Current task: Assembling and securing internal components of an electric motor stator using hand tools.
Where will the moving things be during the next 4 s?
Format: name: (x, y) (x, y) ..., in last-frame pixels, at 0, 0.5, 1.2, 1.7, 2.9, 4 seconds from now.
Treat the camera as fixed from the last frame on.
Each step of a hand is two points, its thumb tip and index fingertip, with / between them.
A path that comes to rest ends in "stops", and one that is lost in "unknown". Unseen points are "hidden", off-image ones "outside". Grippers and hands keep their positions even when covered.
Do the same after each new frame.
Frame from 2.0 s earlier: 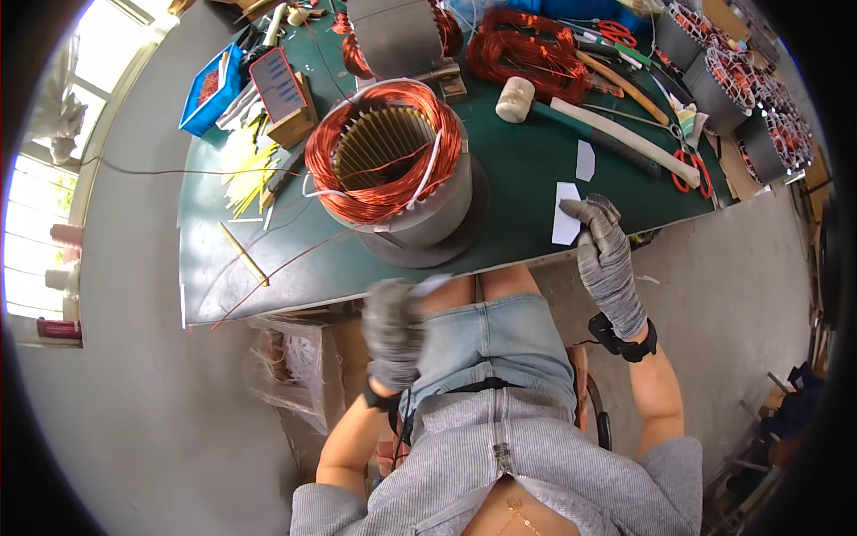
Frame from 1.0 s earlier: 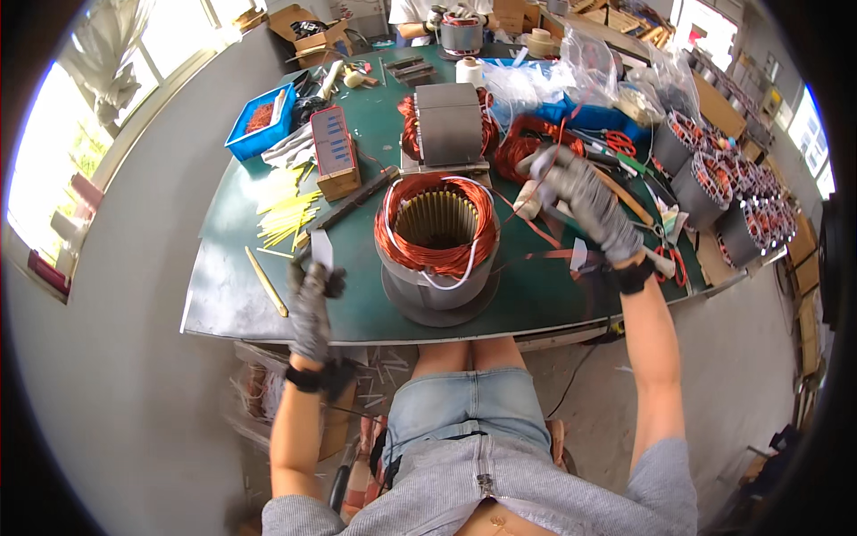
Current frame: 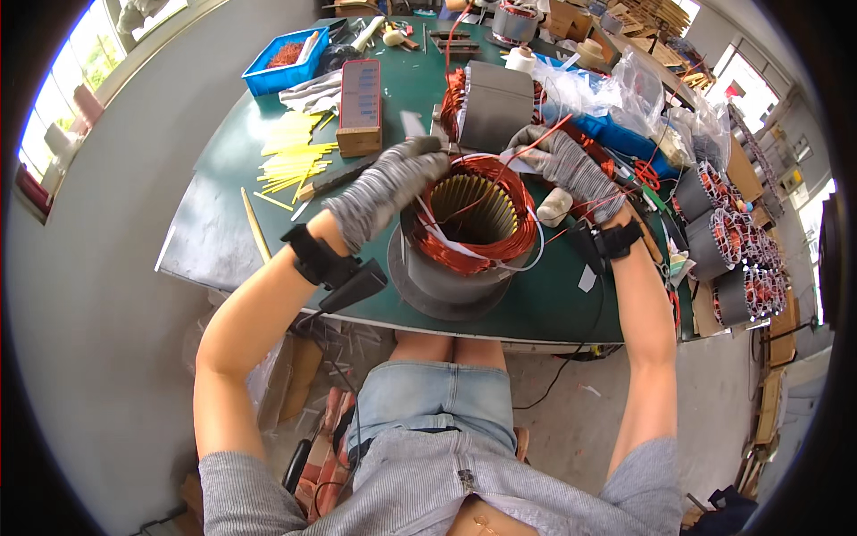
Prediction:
white insulation paper piece: (414, 126) (434, 125) (465, 126) (464, 127) (461, 122) (446, 123)
white insulation paper piece: (517, 159) (509, 161) (496, 158) (488, 155) (491, 155) hidden
left hand: (446, 156)/(449, 154) (469, 156)/(486, 155) (471, 143)/(492, 151) (481, 151)/(487, 148) (478, 155)/(488, 148) (455, 156)/(464, 153)
right hand: (517, 153)/(512, 153) (510, 166)/(507, 167) (518, 166)/(515, 163) (505, 156)/(503, 155) (505, 161)/(500, 156) (490, 150)/(479, 147)

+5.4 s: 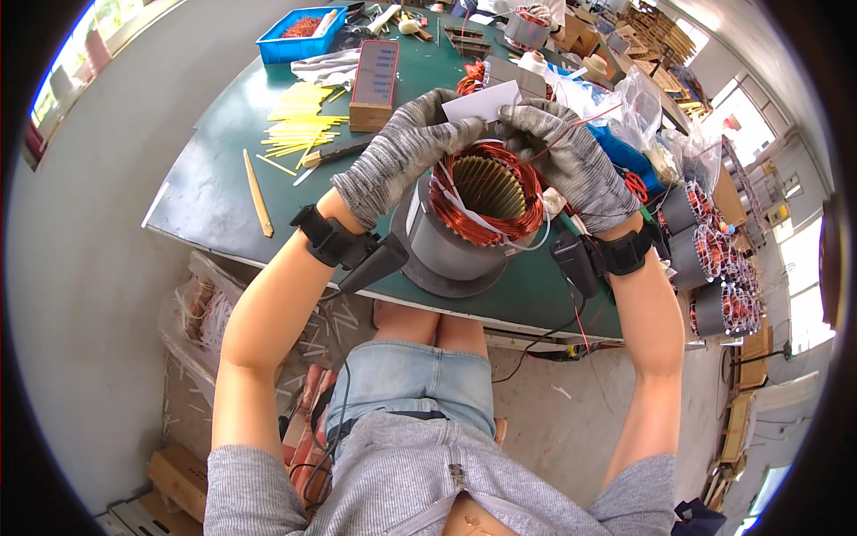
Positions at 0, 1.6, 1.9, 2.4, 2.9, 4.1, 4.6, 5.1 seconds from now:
left hand: (479, 129)/(473, 107) (423, 237)/(421, 224) (422, 206)/(417, 200) (423, 141)/(421, 133) (427, 141)/(428, 138) (408, 140)/(404, 141) (410, 140)/(417, 127) (436, 129)/(434, 117)
right hand: (518, 117)/(508, 122) (518, 159)/(502, 135) (518, 160)/(501, 139) (514, 137)/(496, 129) (470, 129)/(463, 133) (463, 146)/(455, 126) (462, 149)/(453, 133) (462, 141)/(455, 129)

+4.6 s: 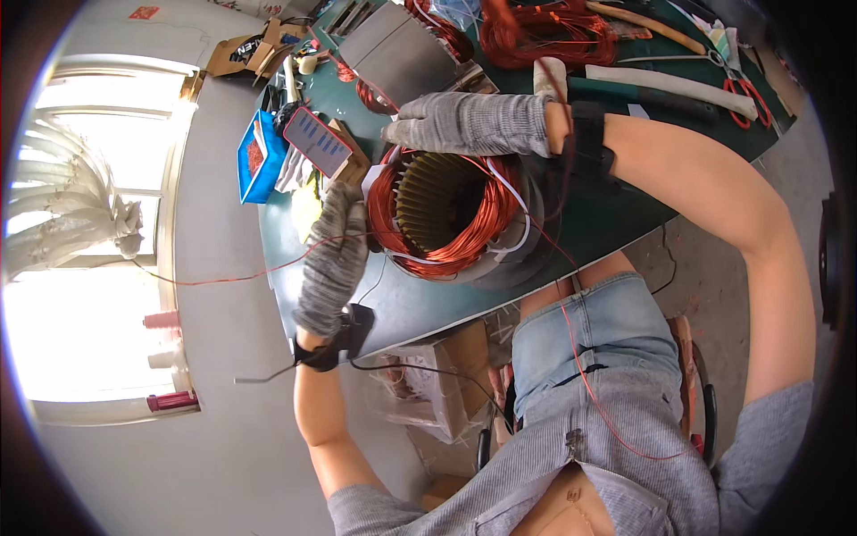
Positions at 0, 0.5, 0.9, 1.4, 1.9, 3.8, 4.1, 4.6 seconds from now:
left hand: (361, 204)/(358, 182) (364, 175)/(356, 163) (365, 182)/(358, 164) (360, 184)/(350, 161) (353, 184)/(357, 173) (357, 181)/(360, 159) (361, 197)/(364, 188) (359, 201)/(359, 185)
right hand: (416, 140)/(396, 136) (399, 148)/(383, 145) (395, 155)/(384, 148) (370, 155)/(346, 144) (379, 165)/(350, 150) (378, 157)/(351, 145) (380, 159)/(367, 151) (384, 160)/(369, 152)

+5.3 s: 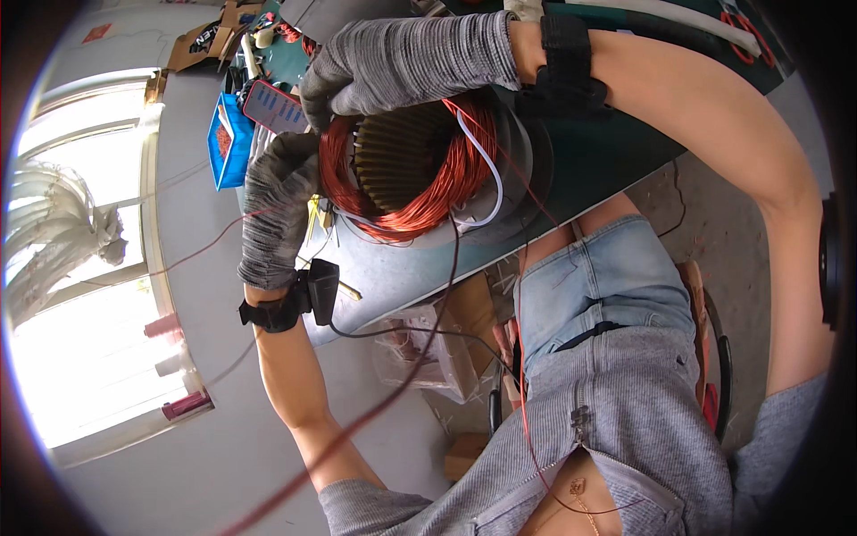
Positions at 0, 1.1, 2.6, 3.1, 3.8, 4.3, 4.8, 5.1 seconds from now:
small white insulation paper piece: hidden hidden (633, 57) (633, 57) (582, 225) (552, 233) (523, 241) (507, 246)
white insulation paper slip: hidden hidden hidden hidden hidden hidden outside (549, 3)
left hand: (316, 154)/(321, 142) (333, 167)/(336, 154) (332, 146)/(338, 119) (335, 177)/(321, 145) (573, 238)/(561, 219) (517, 270)/(514, 267) (548, 267)/(549, 259) (504, 267)/(506, 247)
right hand: (344, 110)/(324, 118) (355, 105)/(339, 93) (346, 86)/(327, 84) outside (595, 218)/(582, 211) (598, 45)/(576, 22) (553, 11)/outside (552, 6)/outside

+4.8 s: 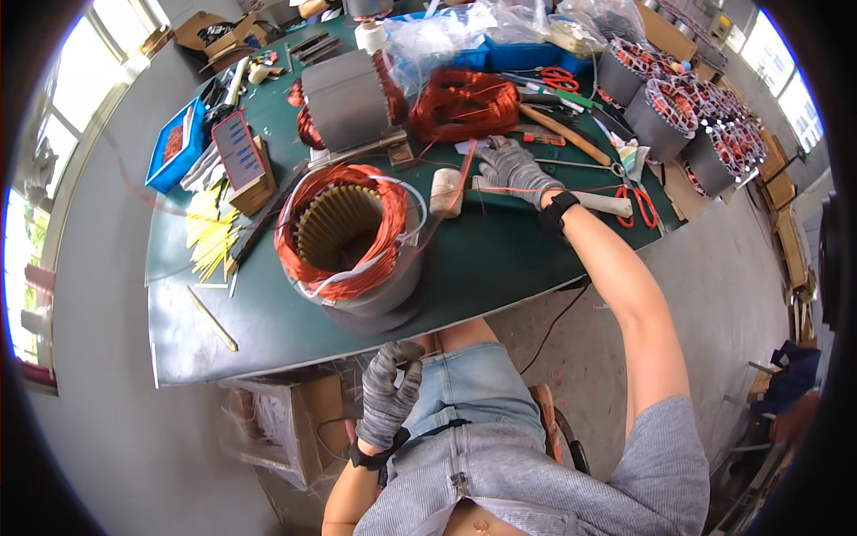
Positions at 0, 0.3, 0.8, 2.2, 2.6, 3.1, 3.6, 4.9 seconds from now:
small white insulation paper piece: (399, 336) (385, 337) (377, 346) (375, 347) (250, 336) (319, 231) (260, 214) (307, 136)
white insulation paper slip: (467, 146) (482, 161) hidden (486, 156) (497, 159) (504, 165) (421, 165) (424, 165)
left hand: (415, 361)/(417, 354) (380, 352)/(383, 339) (370, 361)/(370, 347) (362, 359)/(359, 341) (268, 338)/(254, 319) (322, 259)/(312, 237) (260, 244)/(267, 217) (308, 152)/(301, 135)
right hand: (483, 167)/(482, 150) (483, 164)/(475, 143) (495, 148)/(490, 139) (487, 165)/(487, 154) (500, 164)/(499, 149) (502, 173)/(505, 152) (411, 149)/(407, 156) (427, 154)/(422, 156)

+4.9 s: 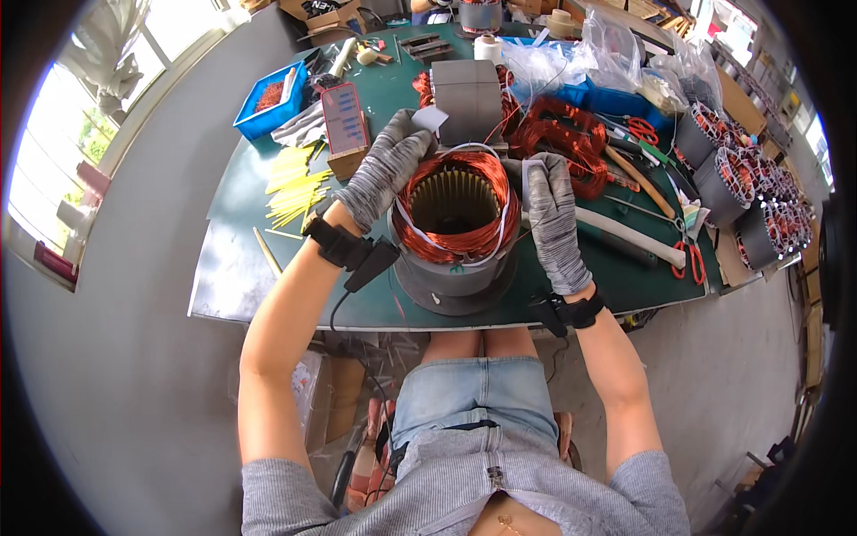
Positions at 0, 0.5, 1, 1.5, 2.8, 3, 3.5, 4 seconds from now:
small white insulation paper piece: (430, 121) (430, 146) (409, 144) (402, 109) (476, 144) (478, 152) (488, 134) (496, 127)
white insulation paper slip: (532, 174) (515, 168) (510, 167) (528, 189) (526, 196) (538, 204) (525, 158) (523, 155)
left hand: (429, 135)/(421, 119) (456, 149)/(447, 154) (431, 148)/(430, 143) (404, 125)/(411, 123) (455, 163)/(471, 149) (435, 162)/(460, 156) (464, 148)/(473, 143) (445, 150)/(463, 135)
right hand: (536, 165)/(530, 166) (518, 170)/(513, 165) (512, 178)/(504, 173) (529, 194)/(522, 184) (527, 182)/(527, 181) (540, 180)/(535, 181) (524, 142)/(524, 142) (508, 148)/(506, 150)

